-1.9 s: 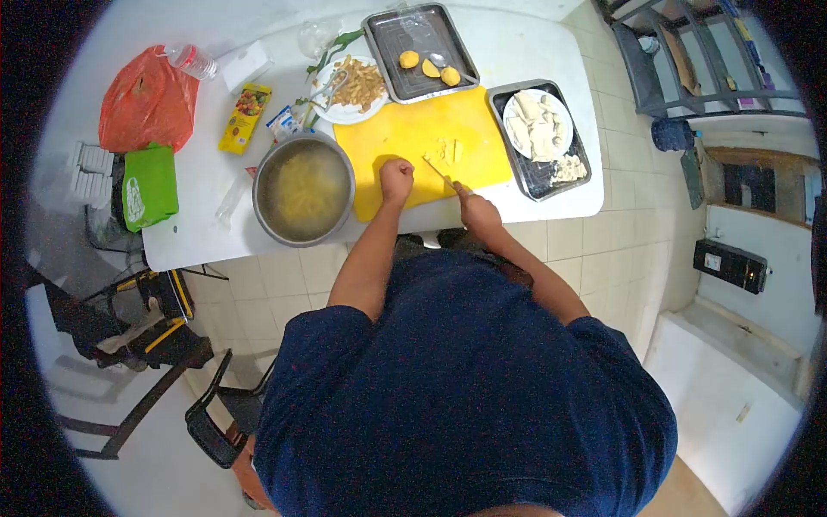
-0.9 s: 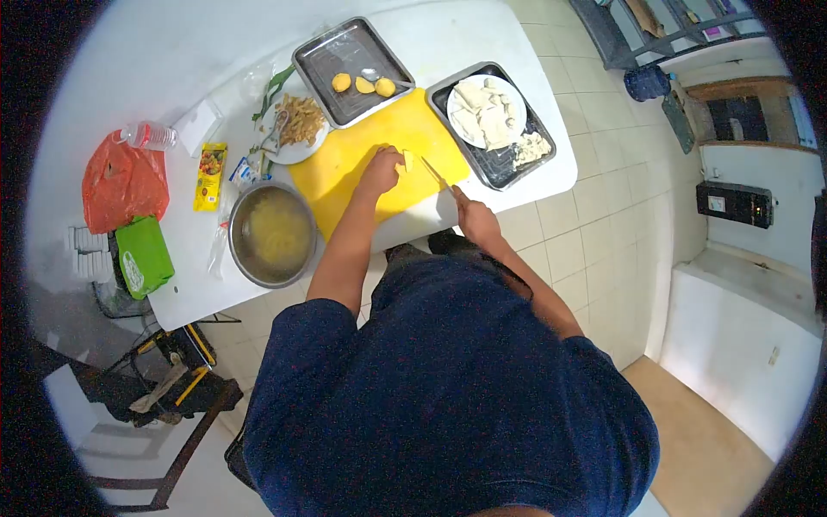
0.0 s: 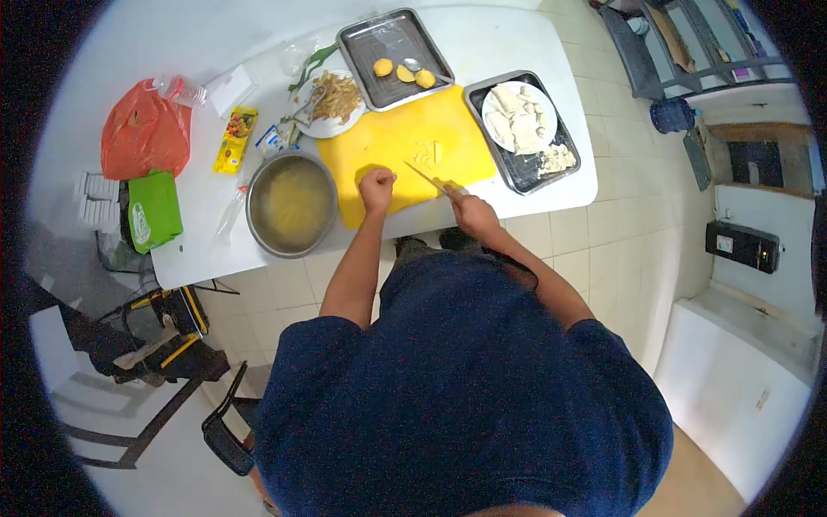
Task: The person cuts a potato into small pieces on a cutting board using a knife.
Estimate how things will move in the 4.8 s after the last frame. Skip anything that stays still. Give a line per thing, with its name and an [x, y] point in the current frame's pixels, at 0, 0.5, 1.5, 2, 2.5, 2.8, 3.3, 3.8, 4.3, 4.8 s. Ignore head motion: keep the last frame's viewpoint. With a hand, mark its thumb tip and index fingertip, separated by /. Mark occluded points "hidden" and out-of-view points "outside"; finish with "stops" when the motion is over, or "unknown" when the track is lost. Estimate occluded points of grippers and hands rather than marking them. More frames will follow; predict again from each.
kitchen knife: [429, 180] [415, 182] [411, 179] [421, 179] [411, 184] [412, 184] [423, 176] [412, 188] [416, 186] [437, 176]
left hand: [392, 177]/[390, 174] [387, 178]/[385, 178] [386, 174]/[388, 175] [388, 174]/[387, 174] [385, 175]/[386, 176] [386, 175]/[386, 176] [387, 176]/[387, 176] [387, 176]/[386, 177] [386, 177]/[386, 179] [399, 160]/[400, 159]
right hand: [456, 204]/[448, 186] [439, 198]/[432, 186] [434, 197]/[427, 183] [443, 199]/[436, 185] [434, 202]/[425, 188] [436, 202]/[427, 188] [446, 197]/[436, 184] [434, 203]/[426, 192] [437, 202]/[430, 192] [458, 198]/[461, 197]

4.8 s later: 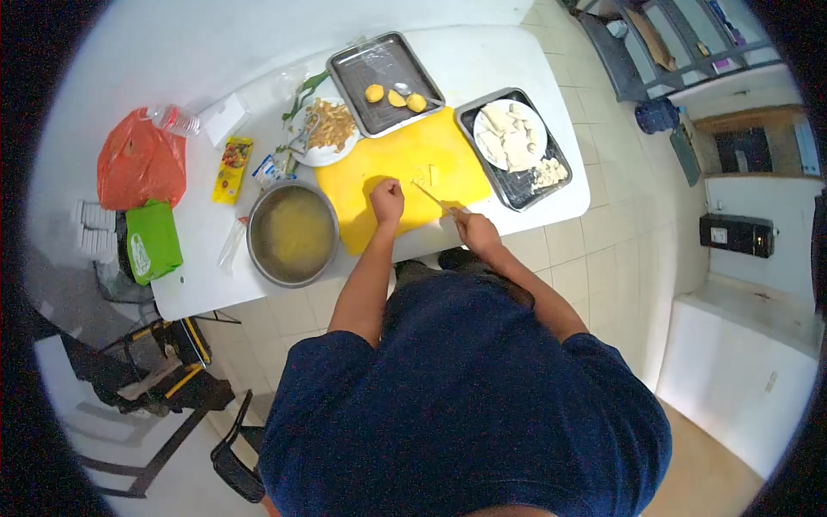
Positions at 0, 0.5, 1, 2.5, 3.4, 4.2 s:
kitchen knife: [434, 199] [463, 199] [457, 197] [418, 204] [415, 214] [418, 207]
left hand: [396, 185]/[397, 184] [419, 174]/[422, 168] [418, 173]/[418, 168] [389, 206]/[389, 205] stops
right hand: [456, 220]/[459, 218] [483, 225]/[480, 217] [479, 222]/[476, 215] [441, 220]/[437, 214] [434, 226]/[437, 227] [439, 224]/[440, 222]

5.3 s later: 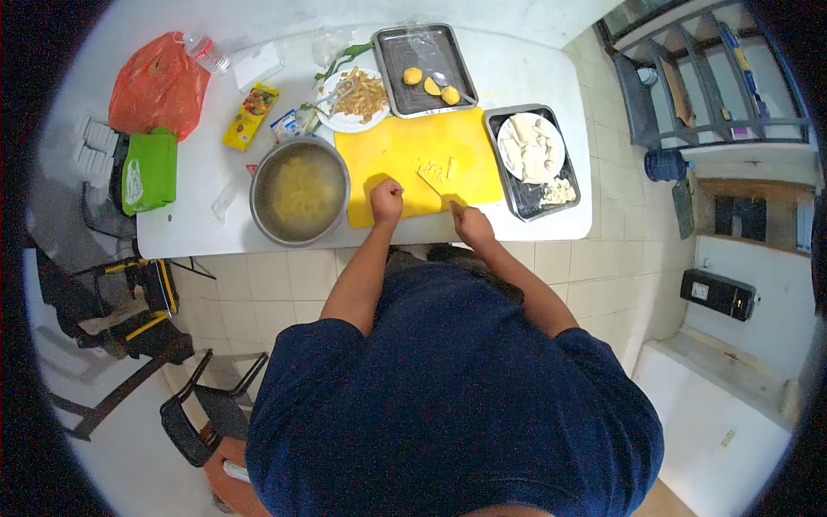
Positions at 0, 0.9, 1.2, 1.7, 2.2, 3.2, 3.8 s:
kitchen knife: [437, 191] [484, 195] [489, 199] [462, 187] [425, 192] [413, 188] [414, 190]
potato slice: [452, 168] [452, 168] [459, 163] [418, 178] [391, 181] [401, 184] [401, 185]
left hand: [398, 189]/[399, 189] [456, 173]/[454, 160] [460, 174]/[460, 154] [420, 175]/[417, 166] [400, 184]/[396, 183] stops
right hand: [455, 209]/[458, 216] [497, 225]/[496, 216] [501, 226]/[499, 217] [479, 212]/[477, 205] [444, 213]/[442, 197] [430, 208]/[427, 193] [430, 210]/[428, 201]

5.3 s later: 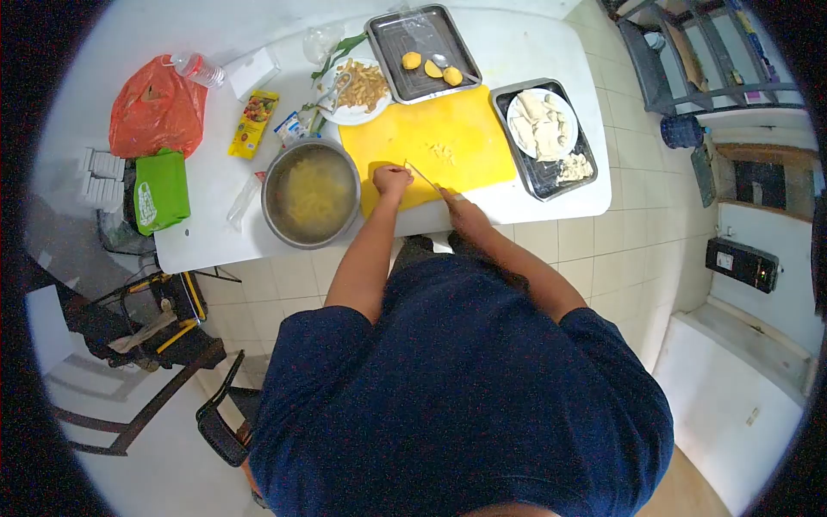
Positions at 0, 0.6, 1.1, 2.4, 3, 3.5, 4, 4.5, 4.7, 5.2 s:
right hand: [454, 211]/[442, 186] [453, 203]/[439, 183] [448, 197]/[437, 182] [459, 199]/[448, 178] [447, 190]/[438, 177] [446, 192]/[436, 179] [442, 191]/[433, 179] [443, 196]/[437, 186] stops

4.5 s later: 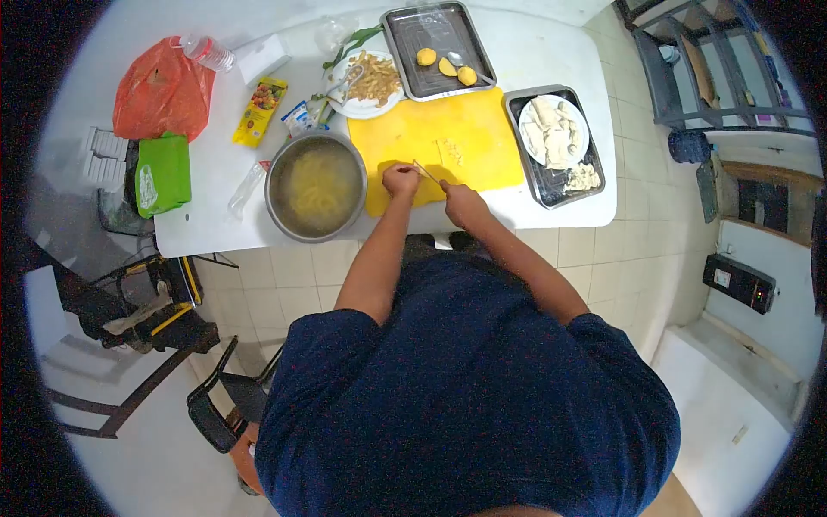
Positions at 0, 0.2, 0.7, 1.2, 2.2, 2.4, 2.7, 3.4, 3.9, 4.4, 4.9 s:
kitchen knife: [432, 177] [432, 176] [432, 178] [435, 182] [436, 173] [461, 171] [466, 168] [450, 178] [443, 180] stops
right hand: [450, 198]/[444, 188] [453, 198]/[445, 184] [451, 200]/[450, 190] [456, 206]/[452, 190] [464, 202]/[450, 180] [481, 199]/[472, 179] [482, 195]/[477, 179] [469, 196]/[461, 185] [458, 198]/[453, 185] stops

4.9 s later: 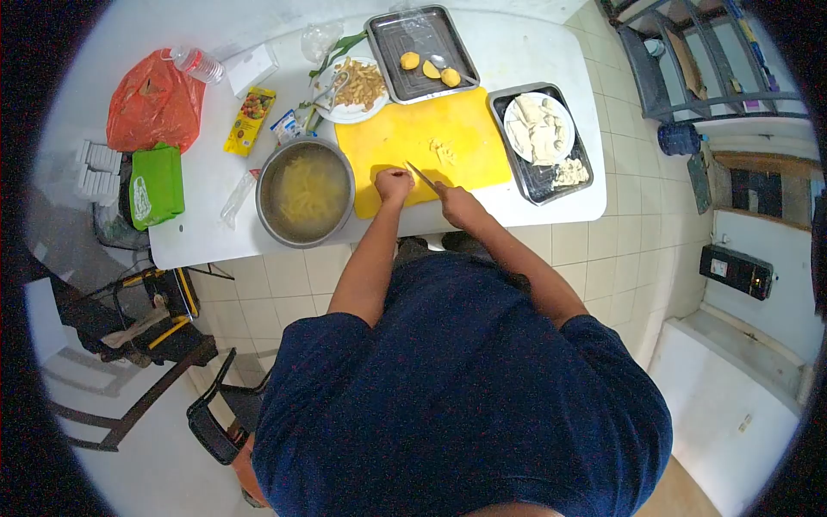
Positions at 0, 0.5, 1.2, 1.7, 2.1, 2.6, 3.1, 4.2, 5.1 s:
kitchen knife: [425, 180] [423, 180] [425, 186] [418, 177] [425, 183] [441, 179] stops
right hand: [446, 200]/[438, 186] [440, 203]/[437, 190] [442, 215]/[436, 190] [439, 206]/[431, 183] [454, 215]/[442, 191] [462, 206]/[452, 183] [470, 206]/[454, 174] [466, 212]/[450, 179] [465, 213]/[449, 181]

